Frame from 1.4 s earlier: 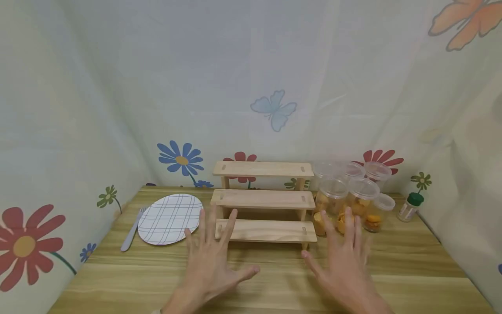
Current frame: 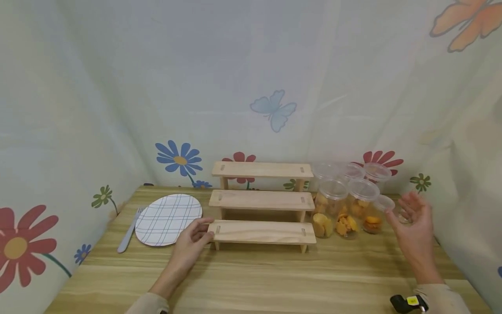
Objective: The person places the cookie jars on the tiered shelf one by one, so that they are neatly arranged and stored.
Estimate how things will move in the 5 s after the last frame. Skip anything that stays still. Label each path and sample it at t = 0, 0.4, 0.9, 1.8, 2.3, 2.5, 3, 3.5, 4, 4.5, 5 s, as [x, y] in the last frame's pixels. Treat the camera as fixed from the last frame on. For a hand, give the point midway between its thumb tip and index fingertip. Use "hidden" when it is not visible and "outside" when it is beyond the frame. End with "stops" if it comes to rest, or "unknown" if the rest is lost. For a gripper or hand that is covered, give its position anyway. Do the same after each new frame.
small clear cookie jar: [377, 215] [377, 215] [377, 215] [382, 210] [396, 195] [406, 181] [382, 154] [323, 146] [271, 146] [241, 147] [229, 152]
right hand: [390, 199] [377, 207] [370, 215] [372, 213] [384, 198] [392, 185] [368, 159] [313, 149] [265, 150] [237, 151] [225, 156]

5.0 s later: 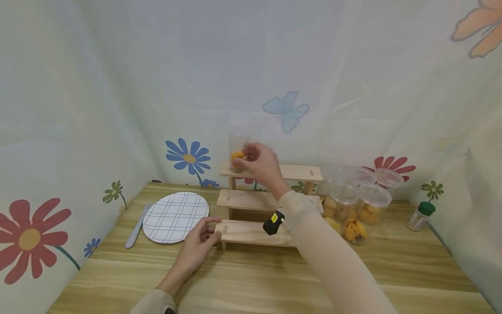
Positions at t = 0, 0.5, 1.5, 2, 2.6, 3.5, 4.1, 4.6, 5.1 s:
right hand: [234, 156] [234, 157] [252, 156] [274, 170] [320, 173] [377, 190] [363, 202] [354, 212] [352, 215]

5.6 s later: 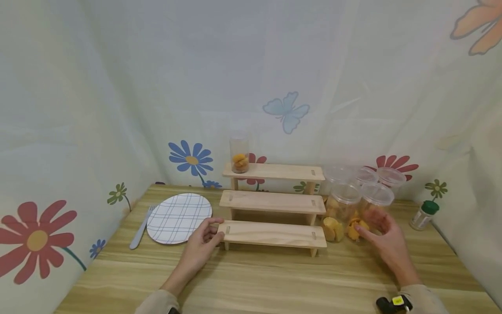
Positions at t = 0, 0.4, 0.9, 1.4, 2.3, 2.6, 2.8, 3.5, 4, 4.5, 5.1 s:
tall clear jar of chocolate chip cookies: [367, 212] [370, 207] [381, 200] [402, 175] [323, 141] [295, 140] [286, 139] [274, 144] stops
right hand: [354, 215] [358, 212] [368, 205] [385, 181] [311, 146] [287, 145] [278, 145] [269, 149] [274, 147] [294, 149] [328, 166]

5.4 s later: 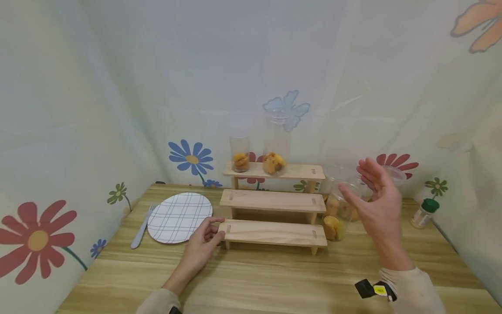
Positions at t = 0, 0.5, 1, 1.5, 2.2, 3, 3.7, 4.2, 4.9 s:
tall clear jar of round yellow cookies: [339, 212] [339, 212] [339, 212] [341, 210] [340, 210] [350, 200] [343, 169] [326, 146] [312, 143]
right hand: [344, 172] [348, 192] [335, 202] [329, 210] [327, 211] [337, 201] [330, 173] [315, 150] [304, 147]

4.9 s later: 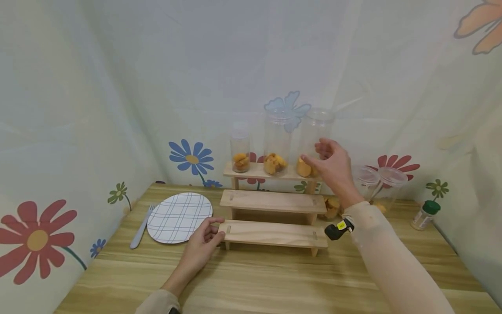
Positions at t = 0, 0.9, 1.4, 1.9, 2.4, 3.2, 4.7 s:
right hand: [304, 148] [303, 150] [308, 149] [323, 152] [351, 161] [387, 175] [379, 202]

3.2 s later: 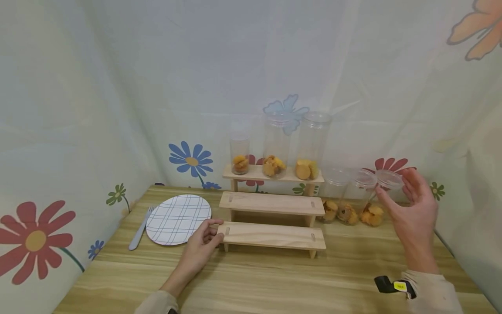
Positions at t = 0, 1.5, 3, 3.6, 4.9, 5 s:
tall clear jar of golden cookies: [380, 198] [380, 198] [415, 184] [416, 166] [266, 172] [260, 173]
right hand: [384, 177] [376, 204] [399, 184] [399, 170] [259, 178] [253, 179]

